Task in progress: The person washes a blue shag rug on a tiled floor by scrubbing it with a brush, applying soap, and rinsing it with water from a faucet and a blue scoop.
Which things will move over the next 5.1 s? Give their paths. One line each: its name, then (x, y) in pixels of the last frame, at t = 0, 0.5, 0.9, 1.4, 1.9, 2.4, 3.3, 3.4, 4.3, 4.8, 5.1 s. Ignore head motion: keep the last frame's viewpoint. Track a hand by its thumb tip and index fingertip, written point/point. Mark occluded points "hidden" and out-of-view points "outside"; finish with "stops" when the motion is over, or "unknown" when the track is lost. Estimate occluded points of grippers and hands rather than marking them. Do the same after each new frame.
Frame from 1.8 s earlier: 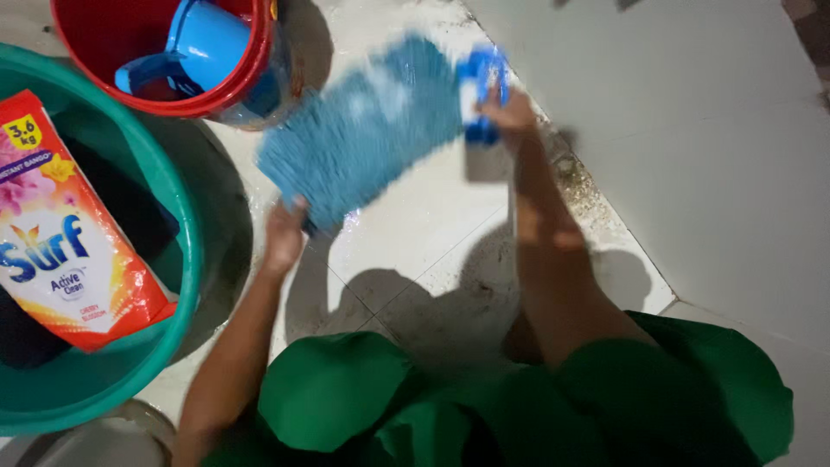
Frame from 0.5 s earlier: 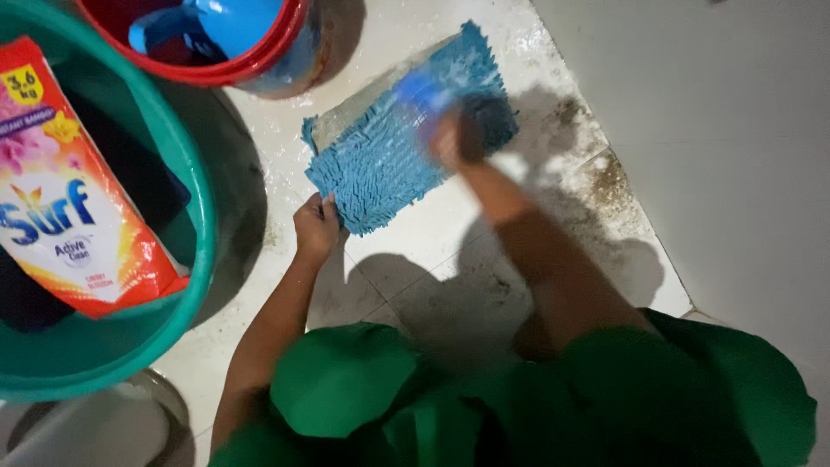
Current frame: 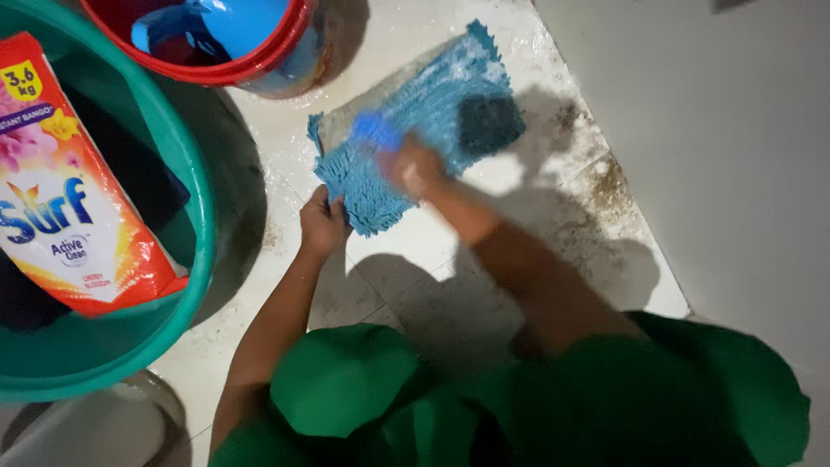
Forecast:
blue scrub brush: (376, 134) (365, 165) (412, 98) (445, 72) (467, 60) (468, 57) (367, 178) (440, 87) (512, 80) (383, 142) (401, 109)
left hand: (341, 200)/(341, 199) (349, 198)/(349, 207) (361, 209)/(349, 215) (354, 220)/(349, 214) (354, 222)/(349, 214) (353, 223)/(346, 215) (347, 225)/(340, 216) (347, 221)/(340, 213) (388, 134)/(385, 124) (356, 211)/(353, 200) (356, 203)/(349, 192)
right hand: (391, 165)/(391, 143) (379, 185)/(374, 161) (410, 137)/(408, 109) (415, 123)/(412, 104) (437, 94)/(437, 75) (438, 90)/(439, 71) (392, 163)/(391, 147) (441, 102)/(442, 87) (513, 77)/(524, 56) (380, 172)/(375, 148) (394, 145)/(408, 120)

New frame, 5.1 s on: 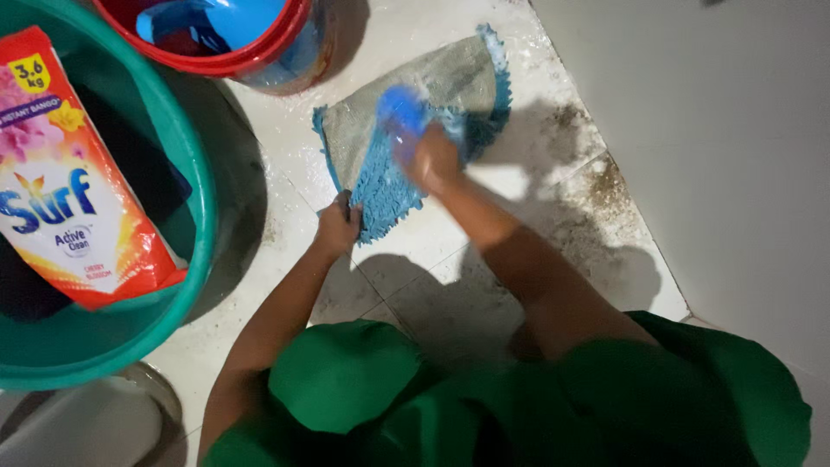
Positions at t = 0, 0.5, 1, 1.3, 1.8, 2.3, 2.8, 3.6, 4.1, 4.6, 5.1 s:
blue shag rug: (402, 135) (403, 133) (405, 129) (414, 121) (418, 117) (442, 120) (474, 67) (446, 103) (391, 83) (427, 97) (414, 108)
blue scrub brush: (402, 113) (420, 95) (439, 79) (388, 127) (398, 125) (548, 95) (509, 117) (508, 27) outside (363, 160) (478, 67)
left hand: (357, 206)/(350, 195) (357, 208)/(349, 197) (356, 205)/(348, 193) (358, 205)/(350, 191) (355, 205)/(349, 189) (454, 135)/(430, 122) outside (606, 187)/(601, 92) (234, 189)/(245, 177) (337, 195)/(325, 195) (333, 205)/(322, 201)
right hand: (394, 148)/(409, 124) (409, 119)/(425, 121) (402, 121)/(421, 115) (374, 160)/(393, 150) (385, 159)/(402, 147) (555, 87)/(542, 80) (528, 122)/(486, 88) (494, 45)/(472, 17) (580, 2)/(577, 4) (383, 180)/(397, 165) (425, 106)/(447, 80)

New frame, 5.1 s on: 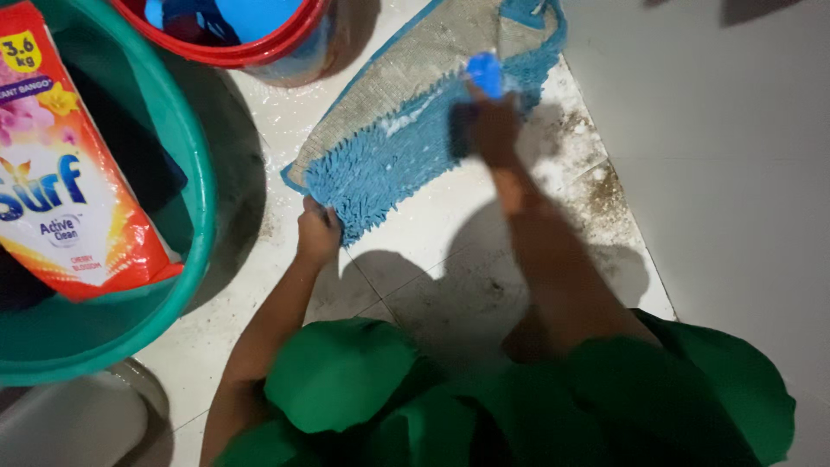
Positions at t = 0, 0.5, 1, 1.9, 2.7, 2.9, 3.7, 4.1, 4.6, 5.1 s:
blue scrub brush: (484, 78) (464, 97) (425, 121) (349, 212) (470, 107) (372, 170) (386, 152) (341, 189) (401, 124) (461, 86)
left hand: (331, 207)/(320, 202) (330, 206)/(329, 216) (331, 205)/(328, 218) (335, 213)/(332, 223) (334, 210)/(331, 224) (333, 210)/(333, 224) (331, 212)/(333, 225) (336, 215)/(334, 224) (340, 224)/(340, 230) (353, 214)/(338, 210)
right hand: (429, 113)/(452, 89) (447, 119)/(445, 107) (408, 170)/(398, 158) (374, 186)/(374, 176) (436, 141)/(435, 132) (395, 180)/(393, 172) (393, 171)/(392, 162) (381, 180)/(381, 169) (392, 167)/(393, 154) (427, 136)/(430, 123)

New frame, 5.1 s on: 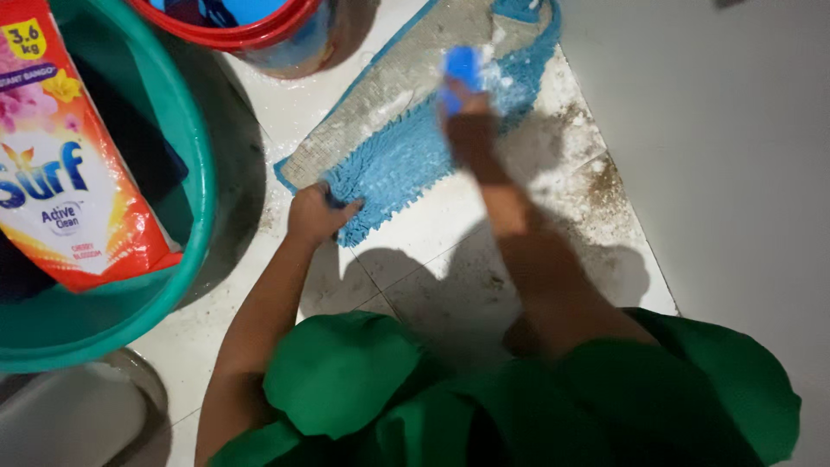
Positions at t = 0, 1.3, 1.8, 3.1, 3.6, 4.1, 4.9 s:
blue shag rug: (412, 114) (417, 110) (413, 109) (413, 110) (456, 98) (405, 112) (418, 102)
blue scrub brush: (462, 75) (359, 195) (368, 189) (423, 120) (514, 71) outside (495, 67)
left hand: (351, 205)/(335, 201) (334, 221)/(342, 210) (333, 218)/(340, 205) (320, 212)/(325, 198) (345, 173)/(338, 164) (258, 201)/(253, 193) (383, 131)/(363, 105)
right hand: (426, 126)/(430, 113) (387, 171)/(389, 156) (363, 200)/(364, 183) (416, 150)/(414, 124) (518, 65)/(511, 59) outside (496, 96)/(490, 65)

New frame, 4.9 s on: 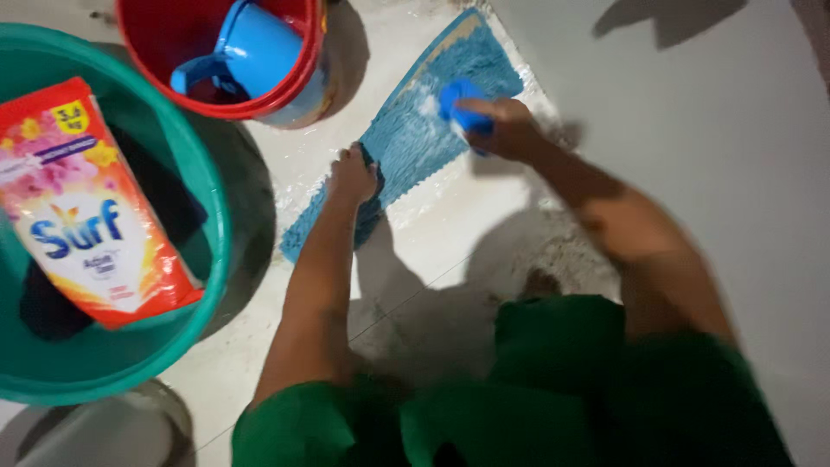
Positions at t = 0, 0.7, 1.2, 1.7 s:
blue shag rug: (405, 140) (433, 158) (430, 162) (438, 167)
blue scrub brush: (466, 108) (491, 69) (432, 157) hidden
left hand: (375, 167)/(356, 145) (423, 202)/(414, 176) (421, 218)/(409, 214) (418, 230)/(416, 230)
right hand: (469, 131)/(461, 107) (501, 92)/(479, 71) (449, 180)/(437, 172) unknown

